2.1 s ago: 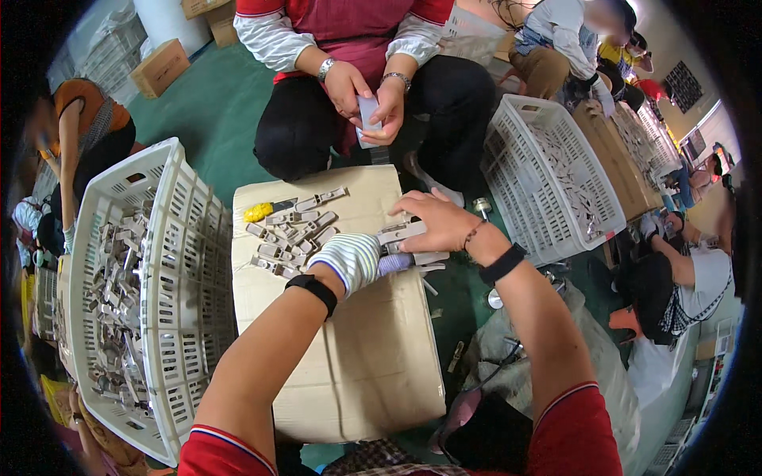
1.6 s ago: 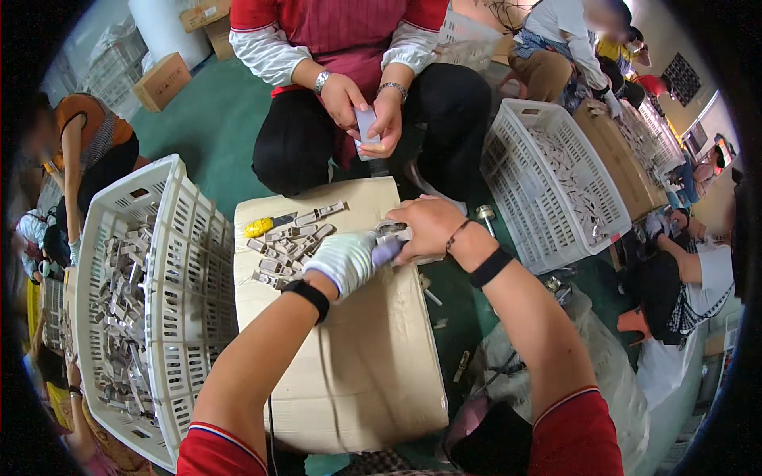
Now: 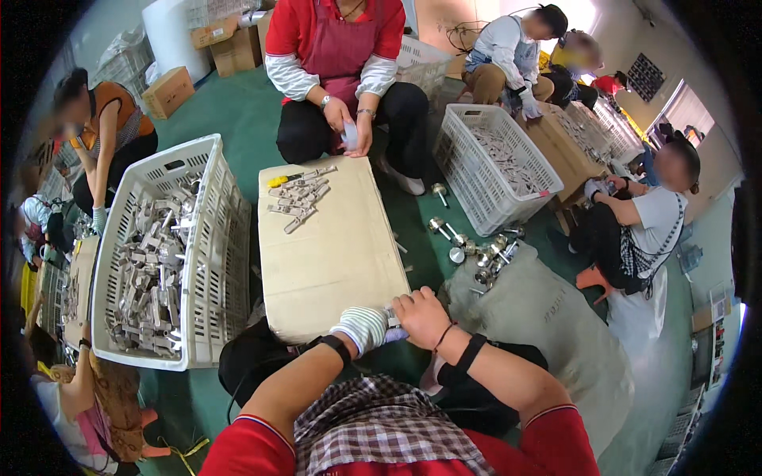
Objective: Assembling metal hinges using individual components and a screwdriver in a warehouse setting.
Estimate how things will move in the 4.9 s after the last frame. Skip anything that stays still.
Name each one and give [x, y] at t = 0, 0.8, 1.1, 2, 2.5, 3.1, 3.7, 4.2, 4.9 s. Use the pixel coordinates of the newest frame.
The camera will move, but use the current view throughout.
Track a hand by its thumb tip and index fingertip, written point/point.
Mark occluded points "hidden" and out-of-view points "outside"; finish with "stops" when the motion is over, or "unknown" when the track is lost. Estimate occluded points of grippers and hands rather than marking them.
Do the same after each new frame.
bundle of metal hinge parts around a spindle: [394, 319] [396, 302] [392, 291] [388, 270] [382, 249] [383, 230] [379, 216] [374, 207] [374, 186]
left hand: [405, 330]/[381, 321] [401, 319]/[377, 305] [398, 306]/[376, 299] [393, 285]/[380, 273] [382, 254]/[384, 251] [384, 236]/[381, 237] [384, 226]/[371, 220] [368, 210]/[374, 200] [367, 185]/[358, 189]
right hand: [409, 329]/[399, 301] [401, 309]/[394, 290] [398, 298]/[390, 274] [389, 276]/[386, 259] [389, 264]/[381, 235] [384, 237]/[375, 215] [379, 223]/[375, 213] [377, 212]/[368, 188] [368, 182]/[363, 173]

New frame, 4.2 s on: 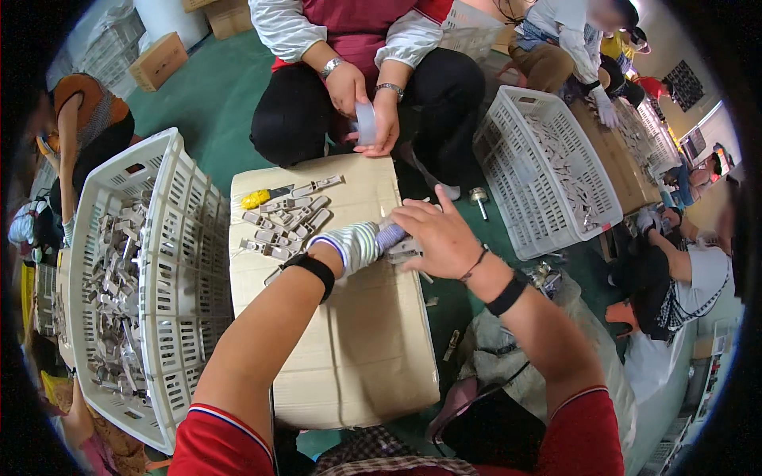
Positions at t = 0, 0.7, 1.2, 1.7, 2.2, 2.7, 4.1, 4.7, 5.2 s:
bundle of metal hinge parts around a spindle: [401, 246] [402, 208] [392, 190] [402, 253] [427, 382] [425, 373] [416, 317] [412, 296] [406, 278]
left hand: [391, 249]/[400, 230] [392, 212]/[378, 210] [380, 179]/[382, 168] [412, 263]/[387, 244] [432, 402]/[407, 388] [422, 382]/[408, 373] [421, 341]/[392, 333] [414, 316]/[396, 301] [404, 282]/[398, 274]
right hand: [405, 258]/[394, 219] [394, 203]/[387, 182] [395, 207]/[387, 162] [419, 265]/[408, 230] [439, 404]/[434, 367] [437, 391]/[428, 355] [416, 333]/[404, 294] [414, 309]/[414, 287] [413, 303]/[404, 260]

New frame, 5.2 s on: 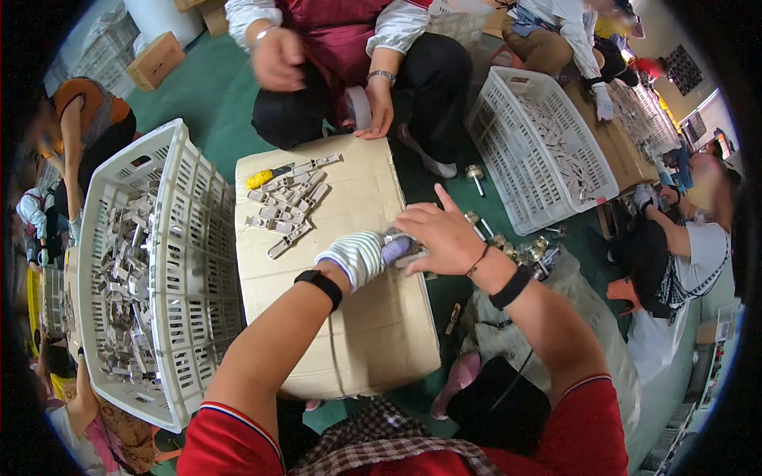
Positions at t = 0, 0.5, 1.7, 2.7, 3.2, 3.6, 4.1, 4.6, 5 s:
bundle of metal hinge parts around a spindle: [404, 246] [404, 221] [386, 180] [387, 201] [378, 275] [339, 330] [385, 337] [371, 346] [362, 363]
left hand: [401, 250]/[396, 244] [407, 234]/[391, 229] [386, 187]/[381, 182] [386, 197]/[381, 197] [305, 253]/[360, 319] [272, 339]/[356, 389] [314, 344]/[393, 394] [305, 374]/[376, 409] [315, 397]/[373, 427]
right hand: [411, 269]/[400, 228] [397, 226]/[396, 212] [387, 185]/[378, 160] [399, 217]/[383, 183] [518, 297]/[544, 212] [464, 340]/[416, 305] [477, 327]/[448, 323] [462, 339]/[463, 341] [446, 335]/[446, 335]

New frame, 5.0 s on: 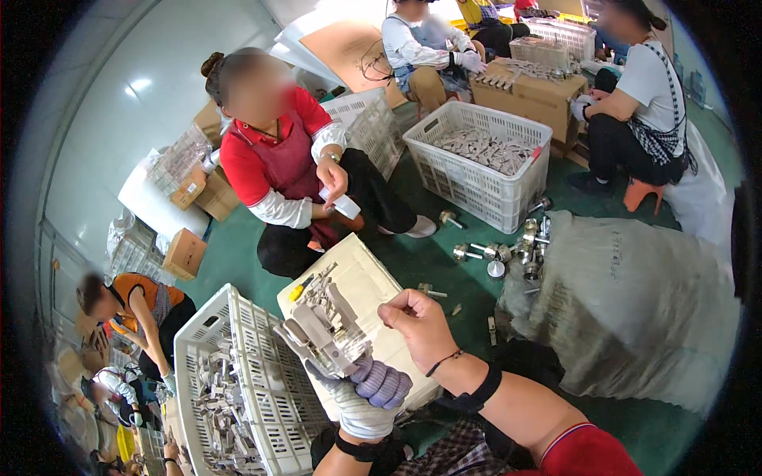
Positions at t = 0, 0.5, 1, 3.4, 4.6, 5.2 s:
bundle of metal hinge parts around a spindle: [326, 333] [329, 338] [335, 345] [371, 300] [370, 309] [354, 309]
left hand: [312, 363]/[355, 380] [318, 366]/[353, 387] [338, 370]/[357, 395] [381, 343]/[382, 341] [377, 345]/[386, 347] [353, 346]/[384, 348]
right hand: [380, 310]/[385, 312] [363, 325]/[367, 328] [367, 330]/[368, 332] [388, 311]/[375, 306] [391, 313]/[372, 312] [378, 319]/[362, 322]

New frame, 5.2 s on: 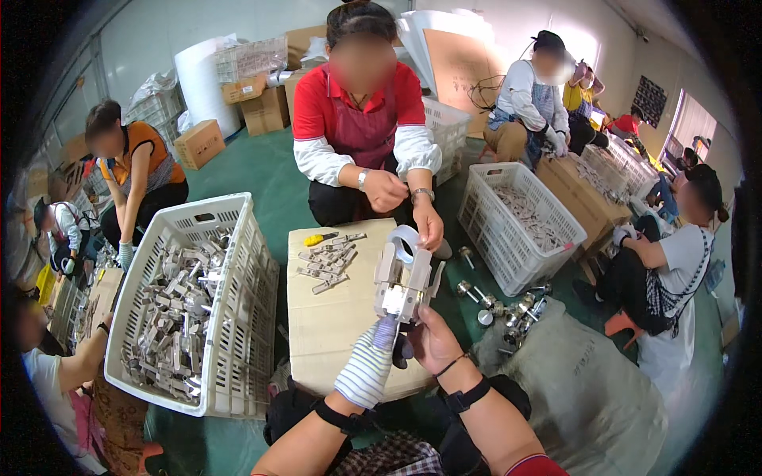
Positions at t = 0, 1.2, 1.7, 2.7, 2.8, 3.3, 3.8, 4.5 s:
bundle of metal hinge parts around a spindle: [404, 286] [387, 299] [208, 265] hidden hidden hidden hidden hidden
left hand: [391, 318]/[410, 332] [389, 326]/[391, 326] [221, 267]/[236, 271] [387, 240]/[412, 267] [389, 239]/[415, 268] [409, 262]/[415, 275] [403, 279]/[409, 292] [438, 382]/[439, 384]
right hand: [422, 305]/[397, 301] [400, 311]/[387, 312] [414, 312]/[399, 306] [458, 308]/[443, 302] [460, 307]/[444, 302] [457, 306]/[441, 301] [446, 305]/[429, 299] [519, 302]/[506, 291]

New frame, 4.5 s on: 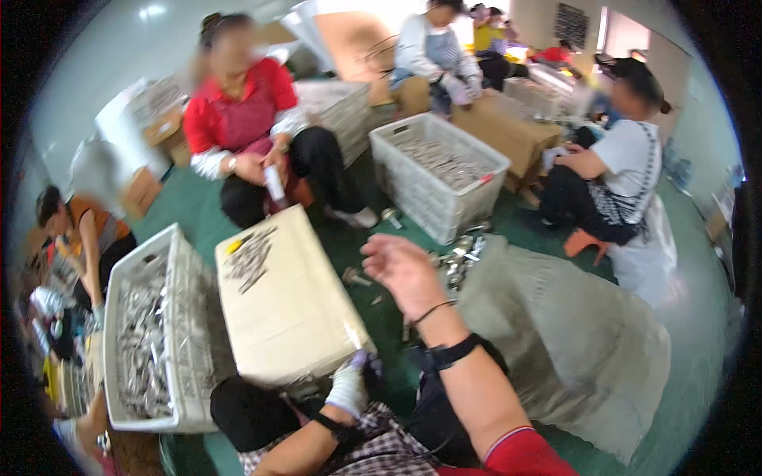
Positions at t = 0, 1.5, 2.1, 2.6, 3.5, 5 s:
small pile of metal hinge parts: [250, 258] [250, 258] [247, 270] [245, 272] [275, 337] [271, 334]
left hand: [362, 348]/[366, 350] [375, 352]/[379, 349] [370, 353]/[383, 352] [394, 357]/[401, 354] [395, 354]/[398, 345] [372, 344]/[379, 344]
right hand: [387, 248]/[373, 241] [262, 297]/[261, 265] [246, 272]/[246, 245] [238, 289]/[233, 264] [266, 349]/[258, 319] [360, 286]/[359, 282]

